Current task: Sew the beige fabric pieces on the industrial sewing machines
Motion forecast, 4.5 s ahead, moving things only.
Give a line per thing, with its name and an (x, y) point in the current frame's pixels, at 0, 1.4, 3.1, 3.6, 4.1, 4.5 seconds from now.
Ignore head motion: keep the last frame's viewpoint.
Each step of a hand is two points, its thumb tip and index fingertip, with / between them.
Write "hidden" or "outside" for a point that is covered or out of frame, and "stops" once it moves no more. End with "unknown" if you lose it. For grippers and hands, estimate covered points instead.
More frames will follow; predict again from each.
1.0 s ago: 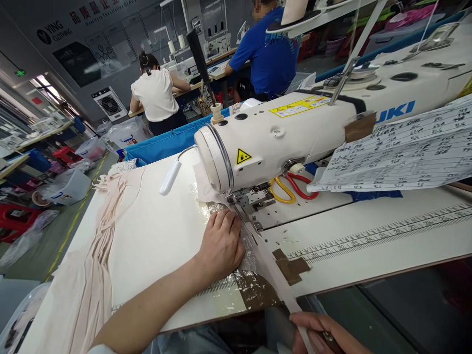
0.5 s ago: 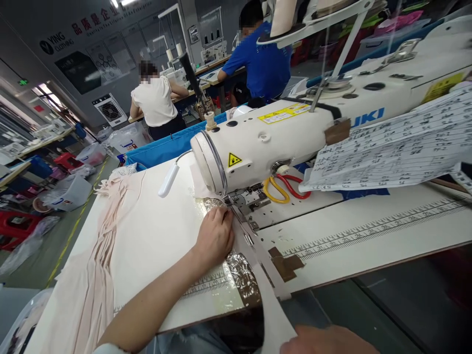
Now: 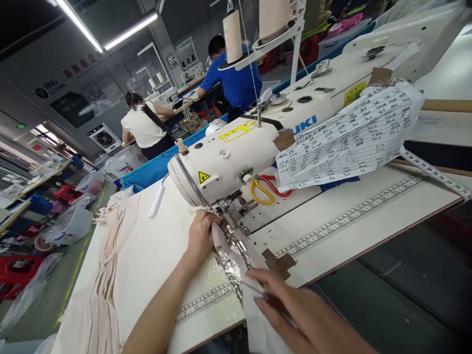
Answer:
beige fabric piece: (251, 285) (236, 253) hidden hidden (238, 257) (237, 258)
right hand: (262, 285)/(248, 272) (244, 237)/(236, 230) unknown

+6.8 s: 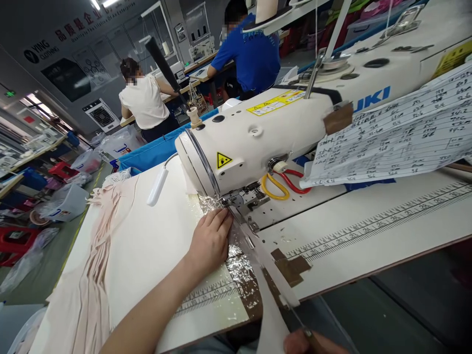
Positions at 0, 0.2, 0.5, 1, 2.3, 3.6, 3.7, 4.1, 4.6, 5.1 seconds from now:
beige fabric piece: (264, 285) (270, 285) (282, 290) (264, 291) (249, 281) (249, 264) (247, 266) (239, 264) (239, 273) (232, 242)
metal thread snips: hidden hidden hidden (294, 295) (270, 260) (270, 254) (268, 252) (257, 271) (261, 283) hidden
left hand: (224, 231)/(232, 216) (226, 232)/(233, 216) (228, 235)/(234, 217) (224, 227)/(233, 215) (224, 229)/(234, 221) (222, 227)/(234, 215) (222, 226)/(233, 213) (223, 222)/(230, 211) (226, 211)/(228, 213) (221, 206)/(223, 211)

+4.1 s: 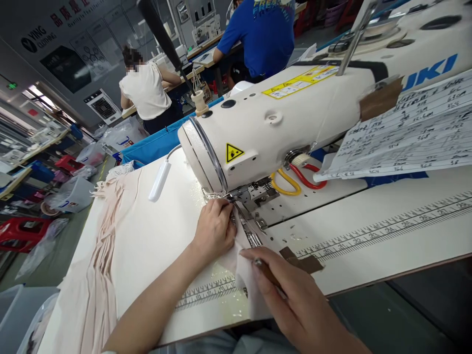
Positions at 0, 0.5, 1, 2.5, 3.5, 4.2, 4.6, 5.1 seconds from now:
beige fabric piece: (246, 264) (247, 273) (238, 239) stops
metal thread snips: (267, 273) (272, 287) hidden hidden hidden hidden hidden hidden
left hand: (229, 218)/(236, 207) (232, 207)/(234, 208) (226, 201)/(229, 206) (228, 203)/(230, 202) (231, 201)/(229, 206) (233, 201)/(230, 205) (229, 203)/(229, 202) (230, 204)/(234, 202)
right hand: (261, 267)/(243, 254) (271, 282)/(250, 268) (260, 231)/(252, 227) (262, 235)/(252, 223) (259, 234)/(253, 224) (259, 233)/(254, 225) stops

